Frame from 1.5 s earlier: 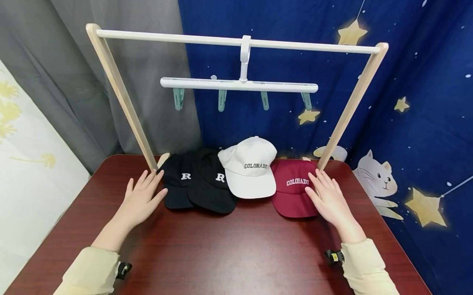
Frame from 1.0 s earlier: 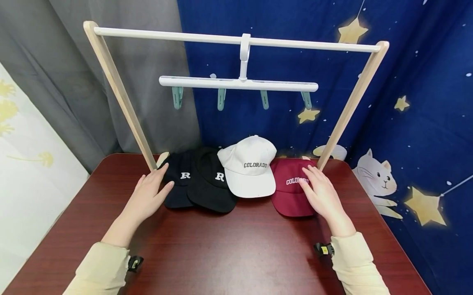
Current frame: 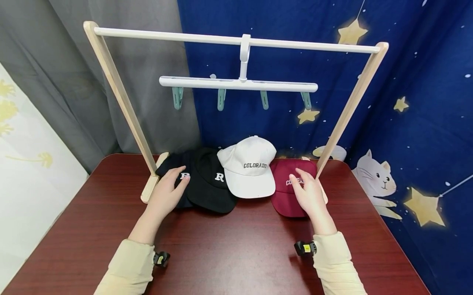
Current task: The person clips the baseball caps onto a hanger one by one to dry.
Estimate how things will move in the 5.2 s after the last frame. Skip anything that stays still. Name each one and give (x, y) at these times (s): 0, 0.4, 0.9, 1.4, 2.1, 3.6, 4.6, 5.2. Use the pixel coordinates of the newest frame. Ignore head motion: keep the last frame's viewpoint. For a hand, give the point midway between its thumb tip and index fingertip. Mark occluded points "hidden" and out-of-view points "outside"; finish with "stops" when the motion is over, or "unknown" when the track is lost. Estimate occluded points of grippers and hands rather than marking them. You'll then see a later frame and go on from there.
left hand: (182, 172) (189, 172) (196, 176) (205, 180) (216, 184) (228, 186) stops
right hand: (290, 172) (287, 174) (283, 177) (278, 180) (272, 185) (268, 187) (265, 189) (265, 190)

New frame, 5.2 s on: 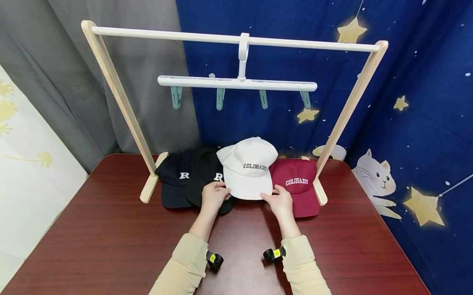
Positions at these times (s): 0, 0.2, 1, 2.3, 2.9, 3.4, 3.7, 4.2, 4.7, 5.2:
white Colorado baseball cap: (248, 168) (248, 168) (248, 170) (247, 168) (247, 166) (248, 165) (248, 163) (248, 161) (247, 159) (246, 157)
left hand: (224, 188) (224, 187) (225, 187) (222, 185) (222, 184) (222, 183) (222, 181) (221, 178) stops
right hand: (265, 190) (264, 191) (265, 192) (262, 189) (264, 187) (265, 186) (267, 184) (267, 180) (266, 177) (266, 173)

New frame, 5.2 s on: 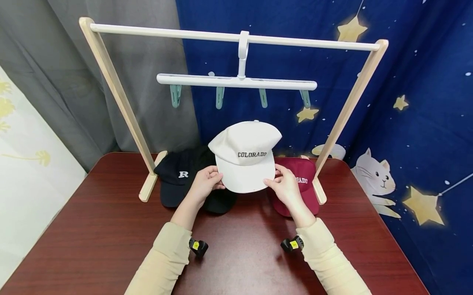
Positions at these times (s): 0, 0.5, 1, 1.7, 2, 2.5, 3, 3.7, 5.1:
right hand: (265, 173) (265, 170) (265, 167) (265, 165) (265, 163) (267, 161) (273, 152) (276, 128) (265, 100)

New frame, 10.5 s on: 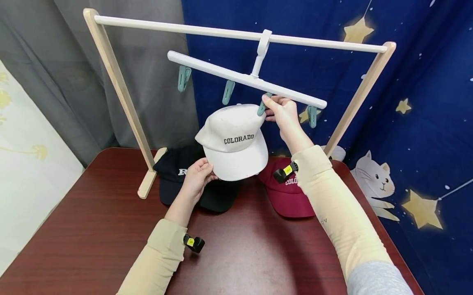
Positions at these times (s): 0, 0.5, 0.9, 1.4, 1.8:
white Colorado baseball cap: (234, 142) (237, 146) (239, 147) (241, 147) (249, 145)
left hand: (210, 163) (214, 169) (216, 173) stops

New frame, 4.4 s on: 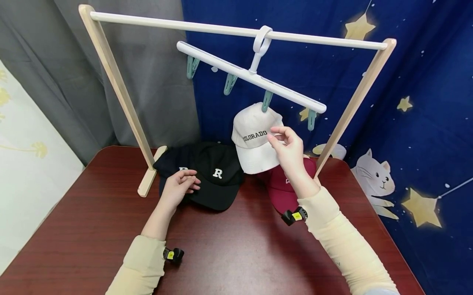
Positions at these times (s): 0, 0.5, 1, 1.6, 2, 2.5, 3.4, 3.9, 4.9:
left hand: (191, 175) (187, 176) (183, 175) (179, 177) (177, 177) (177, 177) (179, 177) (178, 178) (177, 181)
right hand: (266, 133) (255, 148) (247, 160) (240, 175) (237, 184) (233, 189) (230, 193) stops

